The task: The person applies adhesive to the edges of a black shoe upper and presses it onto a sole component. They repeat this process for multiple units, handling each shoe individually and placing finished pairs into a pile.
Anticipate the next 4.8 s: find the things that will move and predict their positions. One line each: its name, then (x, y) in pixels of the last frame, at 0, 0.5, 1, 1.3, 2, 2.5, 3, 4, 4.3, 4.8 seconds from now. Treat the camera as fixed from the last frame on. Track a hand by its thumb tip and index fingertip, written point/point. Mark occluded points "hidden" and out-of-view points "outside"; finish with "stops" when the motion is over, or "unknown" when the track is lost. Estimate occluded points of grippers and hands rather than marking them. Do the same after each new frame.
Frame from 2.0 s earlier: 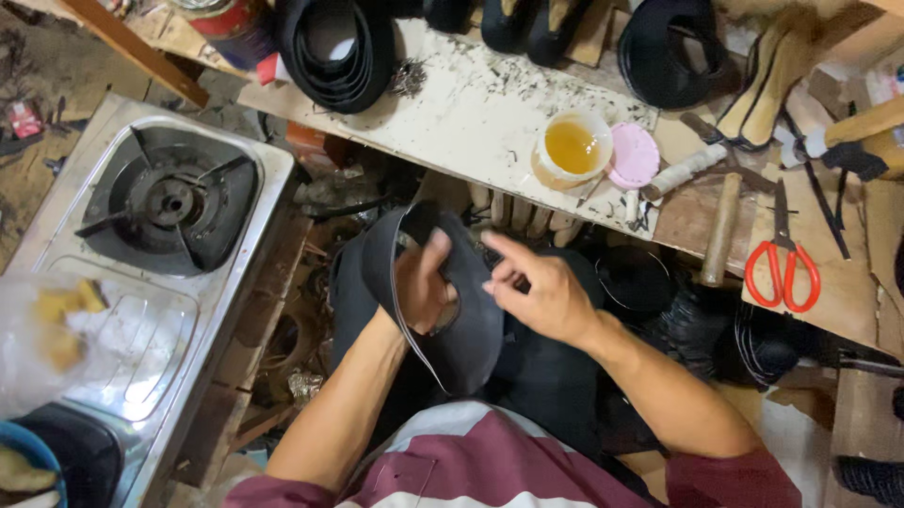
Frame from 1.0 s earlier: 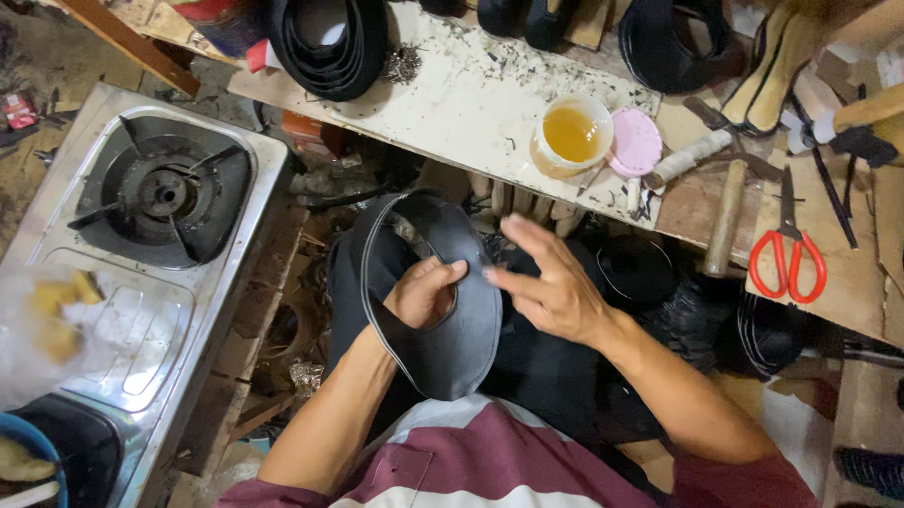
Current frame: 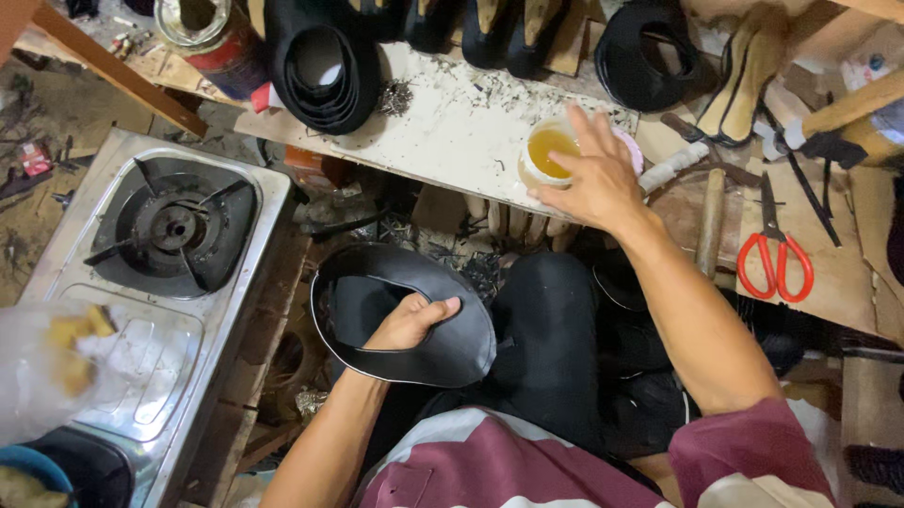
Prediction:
black shoe upper: (417, 325) (424, 315) (404, 303) (410, 314) (403, 304) (404, 320) (411, 317) (439, 319) (437, 302) (440, 313)
left hand: (453, 303)/(461, 324) (466, 304)/(482, 312) (447, 278)/(463, 294) (457, 293)/(472, 297) (448, 279)/(465, 288) (454, 300)/(471, 301) (429, 273)/(438, 269) (454, 272)/(466, 260) (436, 264)/(446, 269) (463, 284)/(450, 321)
right hand: (533, 193)/(548, 151) (513, 313)/(488, 294) (519, 316)/(499, 311) (508, 321)/(495, 289) (511, 306)/(490, 294) (507, 292)/(487, 284) (544, 188)/(554, 165) (513, 290)/(487, 277) (491, 311)/(485, 274) (506, 301)/(483, 279)

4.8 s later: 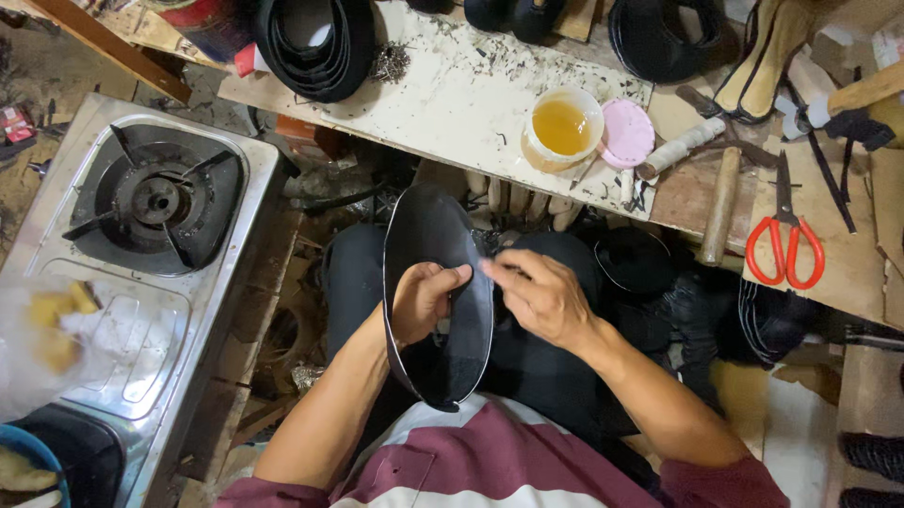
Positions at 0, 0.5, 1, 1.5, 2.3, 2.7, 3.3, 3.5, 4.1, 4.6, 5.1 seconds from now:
black shoe upper: (439, 299) (441, 282) (420, 271) (424, 248) (401, 267) (627, 328) (625, 347) (634, 356) (633, 347) (612, 340) (614, 315)
left hand: (463, 269)/(449, 307) (458, 256)/(451, 283) (450, 259)/(456, 266) (456, 253)/(466, 255) (466, 271)/(470, 263) (415, 268)/(420, 253) (368, 257)/(368, 252) (372, 260)/(373, 255) (388, 264)/(390, 258) (396, 266)/(400, 258) (409, 270)/(414, 262)
right hand: (508, 288)/(485, 265) (492, 295)/(487, 250) (550, 158)/(566, 149) (503, 312)/(473, 293) (477, 359)/(530, 297) (658, 394)/(720, 371) (584, 355)/(637, 366) (620, 353)/(682, 382) (647, 361)/(673, 375) (619, 355)/(655, 373) (618, 359)/(671, 374)

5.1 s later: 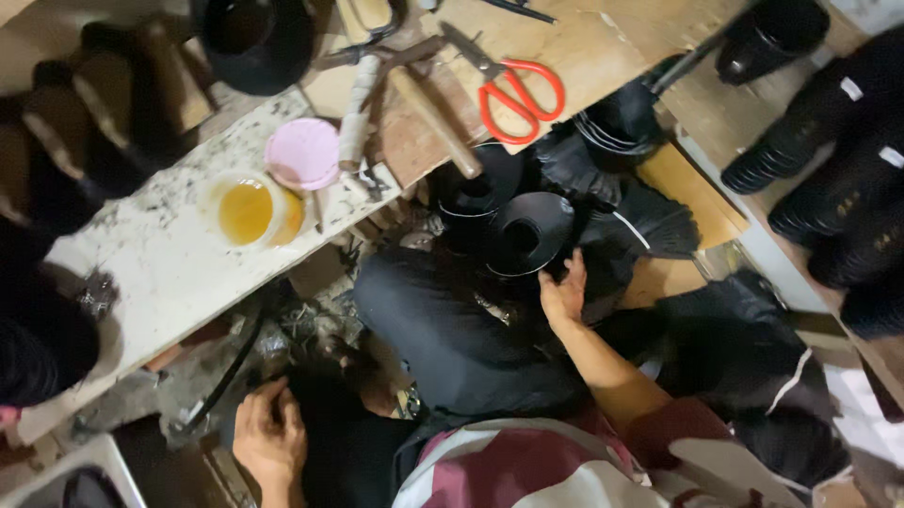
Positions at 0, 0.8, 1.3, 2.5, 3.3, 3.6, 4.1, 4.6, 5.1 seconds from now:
black shoe upper: hidden outside outside (297, 408) (271, 432) (277, 437) (264, 440) (265, 448) (229, 419)
left hand: (287, 391)/(283, 383) (100, 356)/(14, 347) (66, 373)/(60, 366) (301, 366)/(298, 362) (326, 346)/(318, 373) (335, 358)/(314, 353) (316, 379)/(297, 358) (298, 388)/(289, 366) (283, 373)/(280, 337)
right hand: (535, 259)/(585, 224) (354, 321)/(336, 279) (343, 328)/(324, 296) (323, 330)/(306, 304) (331, 319)/(312, 295) (335, 345)/(309, 317) (277, 305)/(264, 270) (239, 224)/(245, 195) (312, 315)/(270, 344)

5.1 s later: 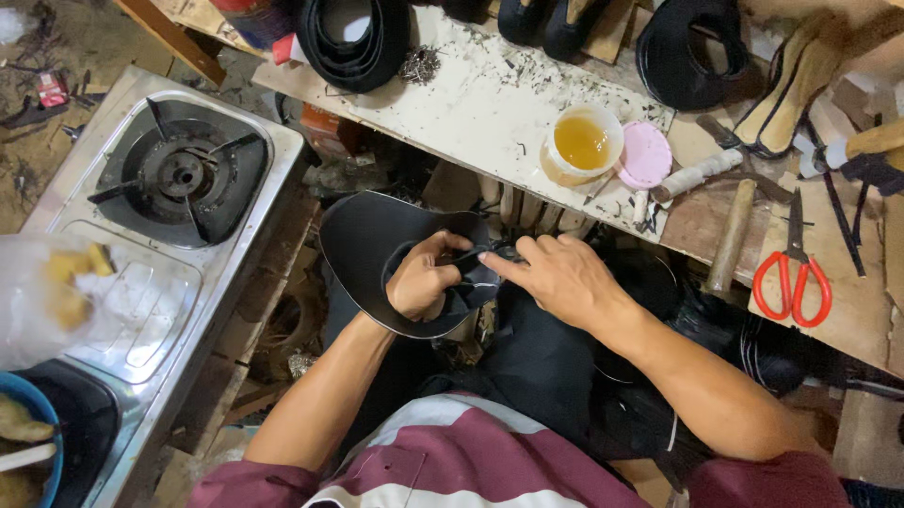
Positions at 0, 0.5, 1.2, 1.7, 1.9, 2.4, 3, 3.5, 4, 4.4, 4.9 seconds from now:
black shoe upper: (398, 262) (425, 278) (406, 259) (396, 296) (391, 294) (438, 307) (449, 298) (472, 298) (445, 302) (422, 286) (467, 290)
left hand: (452, 277)/(468, 251) (459, 284)/(476, 257) (443, 264)/(457, 234) (433, 260)/(437, 231) (440, 251)/(446, 226) (476, 267)/(477, 241) (449, 272)/(470, 243) (455, 273)/(478, 248) (461, 274)/(475, 250) (442, 252)/(442, 210) (446, 267)/(445, 241)
right hand: (530, 275)/(487, 259) (521, 298)/(481, 284) (544, 269)/(519, 240) (562, 180)/(585, 137) (556, 205)/(568, 198) (499, 300)/(474, 277) (508, 305)/(507, 298) (492, 317)/(494, 312) (497, 324)/(481, 308) (515, 295)/(500, 270) (469, 287)/(477, 244)

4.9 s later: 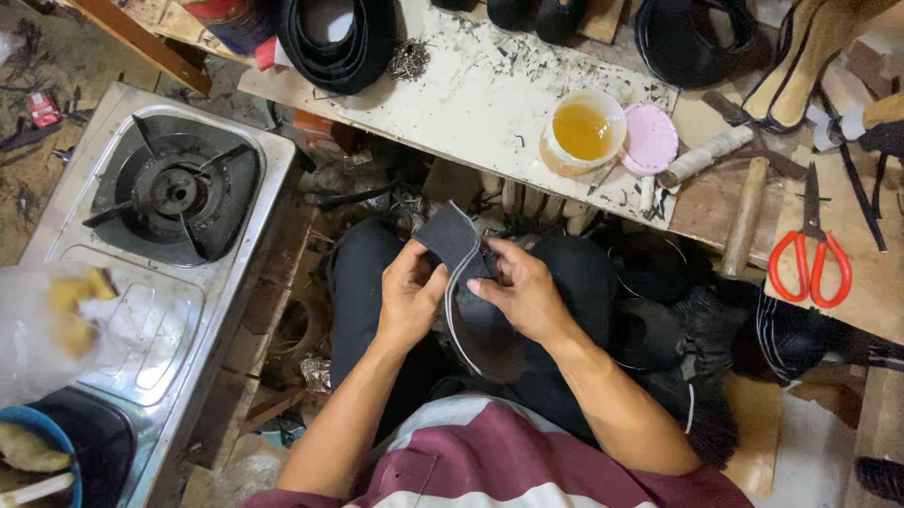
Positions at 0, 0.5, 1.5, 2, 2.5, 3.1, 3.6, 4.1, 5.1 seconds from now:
black shoe upper: (470, 289) (467, 330) (381, 316) (407, 314) (405, 304) (351, 328) (405, 333) (440, 318) (433, 316)
left hand: (447, 267)/(443, 240) (469, 283)/(451, 270) (442, 253)/(457, 279) (466, 259)/(484, 264) (460, 253)/(480, 260) (436, 255)/(444, 253) (452, 250)/(456, 261) (451, 236)/(455, 226) (445, 221)/(449, 214)
right hand: (472, 286)/(478, 240) (483, 279)/(497, 232) (537, 229)/(540, 217) (511, 282)/(489, 249) (514, 287)/(492, 272) (577, 168)/(589, 145) (491, 291)/(474, 258) (510, 293)/(476, 276) (497, 273)/(478, 247)

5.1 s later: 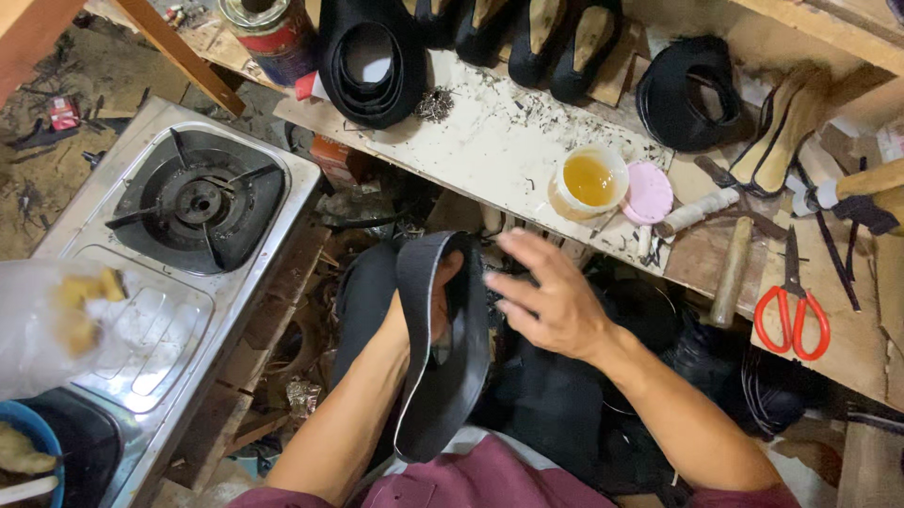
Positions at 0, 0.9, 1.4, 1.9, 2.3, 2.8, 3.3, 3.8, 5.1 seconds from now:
black shoe upper: (441, 343) (420, 322) (450, 338) (448, 323) (446, 323) (454, 331) (447, 335) (440, 326) (417, 315)
left hand: (459, 254)/(463, 248) (426, 238)/(429, 227) (461, 264)/(462, 253) (430, 244)/(434, 235) (461, 271)/(461, 277) (471, 278)/(476, 281) (467, 280)/(469, 283) (485, 292)/(461, 314) (463, 292)/(478, 305)
right hand: (506, 306)/(492, 280) (579, 206)/(593, 197) (518, 298)/(490, 277) (499, 324)/(493, 278) (563, 225)/(585, 185) (526, 322)/(508, 297) (531, 317)/(506, 305) (534, 283)/(532, 254) (517, 326)/(517, 284)

